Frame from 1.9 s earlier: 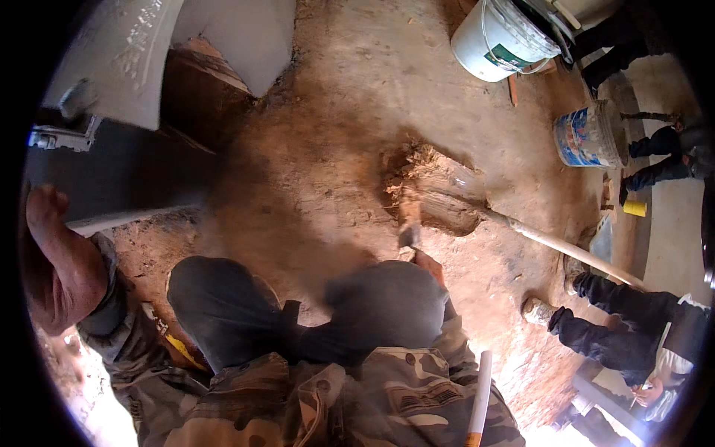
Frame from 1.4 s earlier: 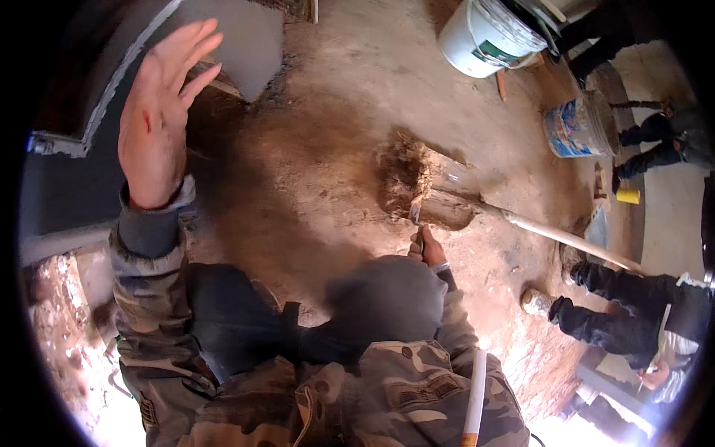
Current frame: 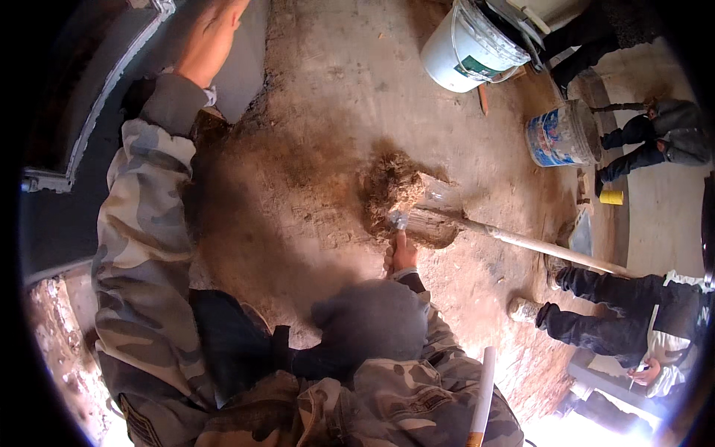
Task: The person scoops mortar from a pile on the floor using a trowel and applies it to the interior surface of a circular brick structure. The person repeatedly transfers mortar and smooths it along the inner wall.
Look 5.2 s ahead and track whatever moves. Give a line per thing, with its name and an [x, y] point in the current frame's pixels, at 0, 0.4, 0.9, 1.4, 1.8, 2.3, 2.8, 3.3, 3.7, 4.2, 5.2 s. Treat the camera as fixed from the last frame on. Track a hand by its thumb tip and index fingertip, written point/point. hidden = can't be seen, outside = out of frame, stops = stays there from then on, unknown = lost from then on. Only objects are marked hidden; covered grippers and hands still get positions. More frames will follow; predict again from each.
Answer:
trowel with red-capped black handle: [400, 217] [419, 215] [379, 145] [102, 26] [120, 12] [170, 32] [456, 209] [423, 167] [458, 192] [424, 209] [236, 119]
left hand: outside [245, 6]/outside [201, 166]/[210, 128] [158, 315]/[148, 289] [153, 321]/[143, 299] [159, 291]/[152, 275] [246, 239]/[247, 230] [227, 245]/[227, 239] [233, 241]/[232, 233] [223, 246]/[223, 235] [213, 245]/[214, 238]
right hand: [402, 230]/[393, 243] [410, 245]/[407, 248] [393, 194]/[396, 196] [124, 10]/[125, 19] outside/[142, 1] [206, 39]/[210, 63] [460, 230]/[467, 233] [432, 189]/[441, 188] [469, 212]/[477, 211] [436, 218]/[444, 218] [296, 159]/[309, 150]

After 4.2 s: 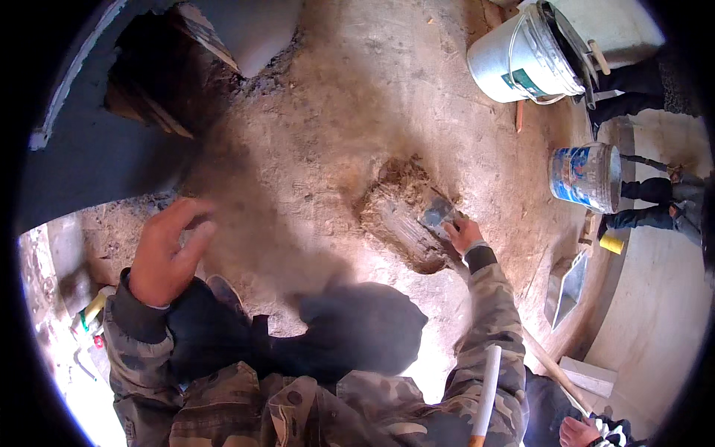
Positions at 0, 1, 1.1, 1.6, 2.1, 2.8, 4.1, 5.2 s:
trowel with red-capped black handle: [436, 212] [250, 72] [194, 32] hidden hidden hidden hidden hidden
left hand: [207, 227]/[210, 213] [195, 227]/[196, 218] [198, 237]/[198, 227] [162, 240]/[159, 227] [173, 235]/[174, 223] [169, 244]/[181, 225] [189, 196]/[196, 186] [175, 217]/[183, 211]
right hand: [446, 225]/[454, 227] [318, 143]/[337, 135] [260, 89]/[284, 86] unknown

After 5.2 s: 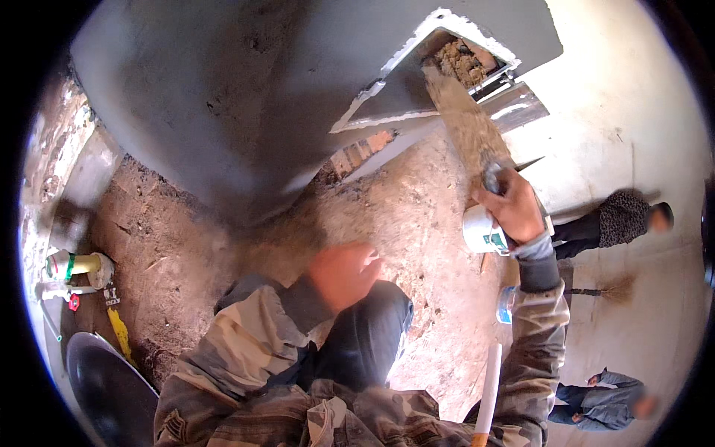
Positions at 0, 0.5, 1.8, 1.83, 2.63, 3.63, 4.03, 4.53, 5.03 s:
trowel with red-capped black handle: [480, 151] [458, 82] [482, 103] [484, 103] [459, 107] [498, 113] [482, 122] [483, 72] [494, 154]
left hand: [380, 263]/[369, 261] [377, 255]/[367, 255] [370, 257]/[359, 253] [370, 257]/[359, 254] [368, 255]/[358, 253] [369, 252]/[358, 249] [365, 256]/[352, 257] [369, 257]/[358, 254] [373, 260]/[364, 257]
right hand: [484, 183]/[492, 186] [456, 103]/[459, 120] [464, 127]/[459, 142] [466, 128]/[461, 142] [448, 126]/[445, 141] [490, 136]/[489, 152] [475, 156]/[471, 174] [487, 88]/[483, 107] [495, 186]/[490, 202]

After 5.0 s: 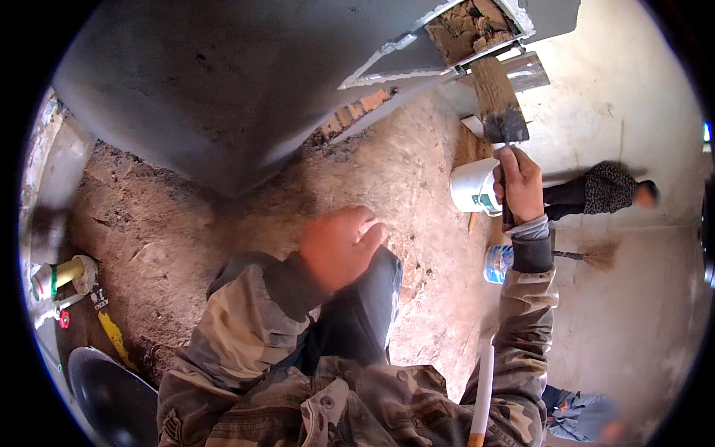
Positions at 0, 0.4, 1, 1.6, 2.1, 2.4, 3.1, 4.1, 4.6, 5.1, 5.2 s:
trowel with red-capped black handle: [502, 117] [502, 72] [513, 56] [517, 65] [490, 67] [515, 110] [417, 4] [464, 24] [429, 7] [428, 6] [423, 15]
left hand: [381, 227]/[370, 224] [386, 233]/[375, 232] [390, 242]/[380, 238] [390, 245]/[380, 244] [394, 251]/[385, 246] [379, 253]/[373, 246] [340, 209]/[333, 203] [344, 207]/[336, 203] [354, 204]/[344, 205] [346, 209]/[338, 203] [343, 209]/[335, 203]
right hand: [503, 150]/[496, 166] [503, 96]/[498, 114] [514, 80]/[517, 100] [517, 92]/[518, 112] [493, 93]/[498, 102] [505, 142]/[505, 150] [405, 10]/[404, 22] [454, 29]/[446, 39] [417, 12]/[413, 16] [414, 13]/[410, 20] [413, 7]/[409, 13]

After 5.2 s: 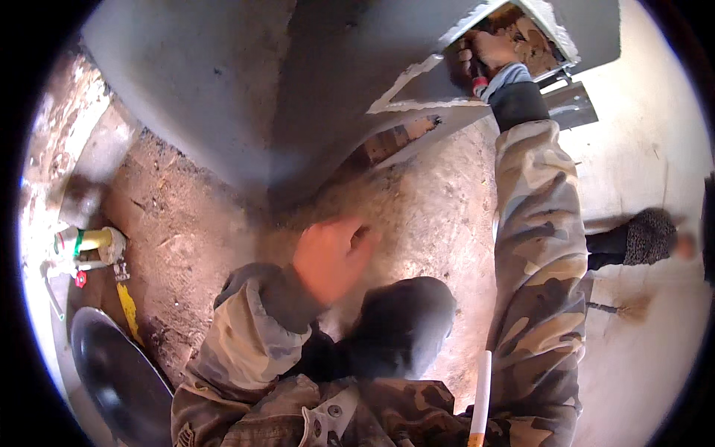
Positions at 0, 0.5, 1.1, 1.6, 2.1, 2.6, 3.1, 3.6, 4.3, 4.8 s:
trowel with red-capped black handle: [471, 40] [495, 53] [534, 110] [468, 173] [440, 198] [429, 195] [375, 239] [384, 234] [396, 23] [425, 27]
left hand: [371, 237]/[365, 230] [375, 237]/[370, 232] [372, 236]/[366, 231] [248, 264]/[256, 261] [237, 280]/[229, 263] [225, 301]/[211, 292] [254, 266]/[223, 256] [257, 250]/[231, 241] [242, 358]/[212, 348] [238, 374]/[207, 365]
right hand: [461, 32]/[457, 38] [494, 46]/[484, 55] [528, 135]/[515, 154] [452, 232]/[447, 223] [445, 247]/[442, 226] [443, 252]/[436, 232] [395, 283]/[388, 263] [403, 277]/[399, 260] [411, 5]/[401, 25] [410, 6]/[406, 26]

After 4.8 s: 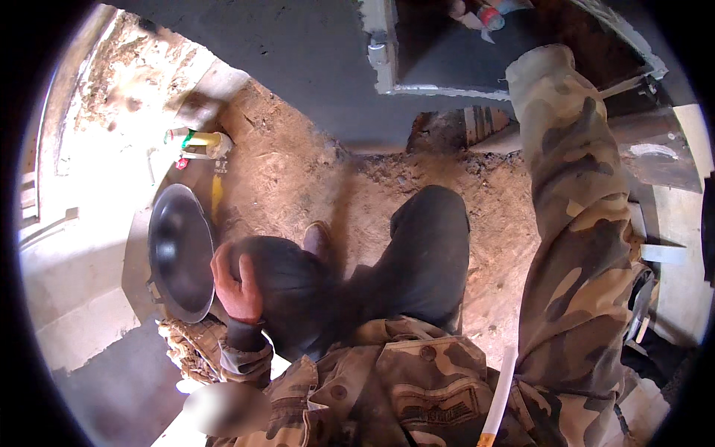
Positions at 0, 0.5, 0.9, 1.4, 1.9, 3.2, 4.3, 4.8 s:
trowel with red-capped black handle: [480, 9] [520, 50] [494, 195] hidden hidden hidden hidden [505, 410]
left hand: [243, 258]/[229, 245] [258, 220]/[248, 211] [262, 248]/[252, 233] [189, 258]/[189, 256] unknown
right hand: outside/[454, 7] [498, 12]/[490, 37] [526, 246]/[504, 284] unknown

